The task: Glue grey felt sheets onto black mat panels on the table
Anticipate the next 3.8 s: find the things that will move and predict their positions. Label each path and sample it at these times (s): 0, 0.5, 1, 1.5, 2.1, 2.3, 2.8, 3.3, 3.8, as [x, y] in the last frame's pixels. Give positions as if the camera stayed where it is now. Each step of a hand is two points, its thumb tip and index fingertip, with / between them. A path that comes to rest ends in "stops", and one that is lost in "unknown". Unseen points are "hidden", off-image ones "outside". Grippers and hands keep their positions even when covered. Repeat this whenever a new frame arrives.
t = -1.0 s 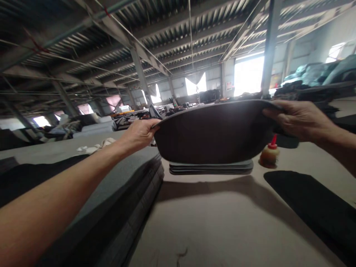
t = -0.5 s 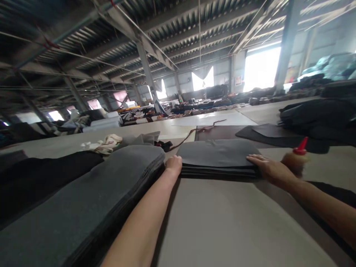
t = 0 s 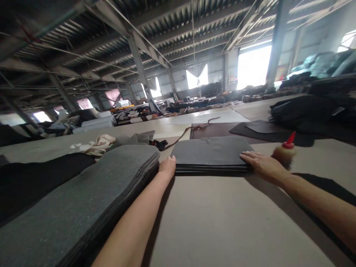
left hand: [175, 166]/[172, 160] [200, 192]/[203, 180] [218, 216]/[215, 203] [217, 217]/[215, 205] [218, 218]/[215, 205] [218, 218]/[215, 205] [218, 219]/[216, 205] [217, 218]/[216, 206] [192, 210]/[210, 215]
right hand: [253, 161]/[238, 156] outside/[321, 226] unknown

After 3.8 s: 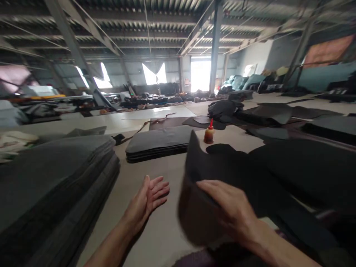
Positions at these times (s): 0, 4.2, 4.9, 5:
black mat panel: [222, 189] [181, 188] stops
glue bottle with red nozzle: [209, 134] [184, 178] [150, 209] [149, 209]
left hand: [148, 177]/[164, 178] [200, 219]/[193, 204] [198, 219]/[194, 203] [197, 219]/[193, 207]
right hand: [207, 201]/[195, 189] [180, 182]/[182, 171] [145, 215]/[143, 202] [143, 214]/[142, 203]

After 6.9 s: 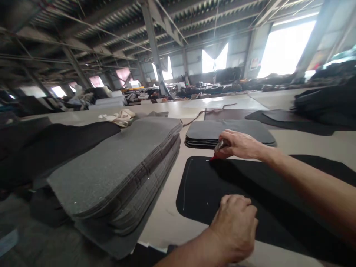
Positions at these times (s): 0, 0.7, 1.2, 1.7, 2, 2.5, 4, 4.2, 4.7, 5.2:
glue bottle with red nozzle: [220, 149] [283, 156] [216, 151] [226, 147] [234, 148] [289, 154] outside outside [270, 217] [216, 202]
left hand: [259, 224]/[258, 215] [248, 216]/[257, 211] [252, 219]/[256, 212] [253, 220]/[257, 214] [252, 220]/[258, 213] [246, 214]/[249, 201] [231, 200]/[220, 177] [232, 201]/[220, 179] [220, 177]/[218, 171] [220, 178]/[216, 173]
right hand: [222, 150]/[221, 143] [286, 155]/[287, 149] [217, 151]/[217, 145] [225, 147]/[224, 141] [236, 148]/[235, 142] [288, 152]/[289, 146] outside outside [279, 225]/[272, 208] [219, 208]/[217, 195]

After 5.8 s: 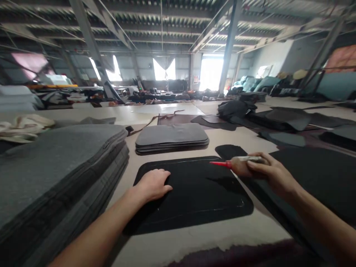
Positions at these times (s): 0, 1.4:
glue bottle with red nozzle: [244, 165] [268, 180]
right hand: [247, 162]/[249, 158] [268, 180]/[267, 173]

